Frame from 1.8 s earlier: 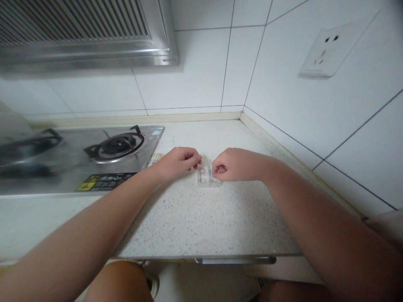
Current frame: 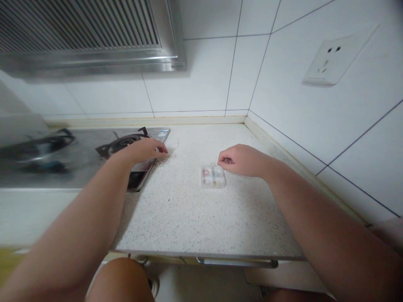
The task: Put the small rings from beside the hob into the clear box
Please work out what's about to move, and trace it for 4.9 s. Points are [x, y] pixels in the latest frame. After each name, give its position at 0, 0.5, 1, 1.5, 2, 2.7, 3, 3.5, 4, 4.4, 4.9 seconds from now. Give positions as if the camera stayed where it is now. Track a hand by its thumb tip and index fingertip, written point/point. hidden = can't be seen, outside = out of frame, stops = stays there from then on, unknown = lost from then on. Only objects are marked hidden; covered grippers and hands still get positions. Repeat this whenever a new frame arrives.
left hand: [166, 156]/[166, 155] [173, 158]/[174, 157] [173, 159]/[172, 158] [174, 156]/[172, 156] [194, 156]/[193, 158] [207, 154]/[206, 157] [208, 155]/[208, 158] [209, 157]/[206, 157] [209, 157]/[208, 159] stops
right hand: [222, 163]/[225, 168] [222, 164]/[225, 168] [222, 164]/[226, 168] [223, 163]/[227, 168] [221, 163]/[223, 167] [213, 160]/[213, 160] stops

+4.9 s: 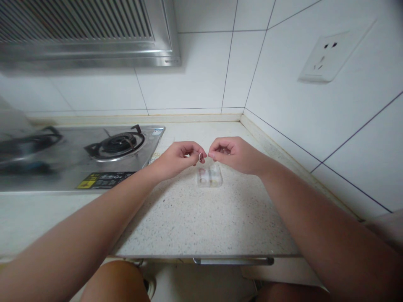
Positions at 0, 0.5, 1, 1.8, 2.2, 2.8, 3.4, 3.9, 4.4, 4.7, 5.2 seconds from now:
small pale ring: [202, 157] [205, 154] [206, 152] [209, 154] [213, 154] [207, 153] stops

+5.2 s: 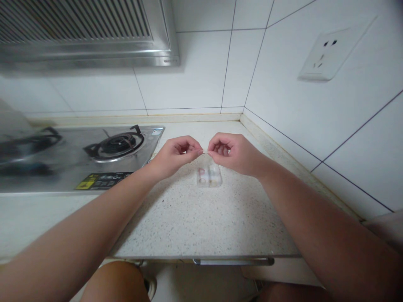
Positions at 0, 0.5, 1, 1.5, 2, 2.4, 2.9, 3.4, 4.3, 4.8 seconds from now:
small pale ring: [206, 151] [204, 151] [205, 151] [206, 154] [204, 155] [204, 162] hidden hidden hidden hidden
left hand: [204, 152]/[201, 153] [201, 146]/[202, 158] [203, 151]/[202, 158] [205, 154]/[202, 161] [201, 147]/[200, 159] [199, 147]/[200, 158] [199, 149]/[199, 159] [195, 148]/[196, 157] [162, 154]/[160, 154] [161, 156]/[160, 156]
right hand: [210, 155]/[211, 154] [209, 155]/[209, 153] [210, 153]/[210, 153] [207, 154]/[208, 157] [208, 153]/[208, 156] [205, 163]/[206, 165] [205, 179]/[207, 180] [208, 160]/[209, 164] [215, 157]/[216, 159] [215, 158]/[215, 160]

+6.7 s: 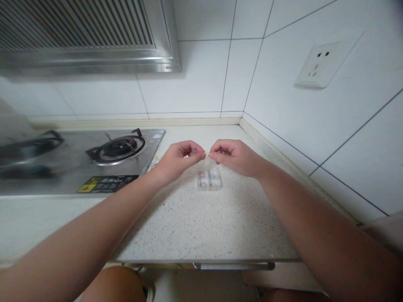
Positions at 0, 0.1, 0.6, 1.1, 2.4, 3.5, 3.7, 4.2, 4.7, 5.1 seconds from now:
left hand: [206, 155]/[204, 155] [207, 154]/[204, 155] [209, 156]/[205, 156] [210, 157]/[204, 158] [207, 154]/[205, 156] [206, 153]/[204, 154] [207, 154]/[204, 154] [208, 157]/[202, 155] [206, 149]/[202, 155] [200, 142]/[202, 154]
right hand: [210, 156]/[212, 159] [210, 156]/[213, 158] [209, 156]/[212, 157] [209, 156]/[212, 155] [211, 153]/[209, 156] [209, 154]/[210, 152] stops

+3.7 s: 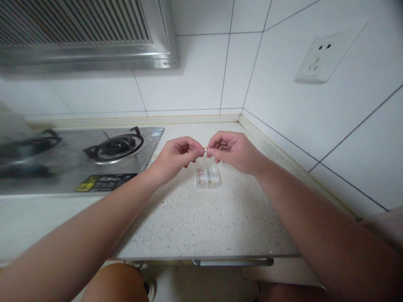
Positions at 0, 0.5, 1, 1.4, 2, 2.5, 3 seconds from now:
small pale ring: [205, 150] [207, 151] [209, 150] [212, 148] [216, 145] [211, 145] [204, 150]
left hand: [206, 151]/[202, 151] [207, 154]/[201, 152] [204, 146]/[201, 153] [198, 139]/[201, 151] unknown
right hand: [207, 152]/[209, 151] [207, 153]/[211, 150] [209, 150]/[212, 148] [209, 148]/[210, 148] [212, 145]/[210, 146] [211, 144]/[211, 144] [208, 153]/[206, 152]

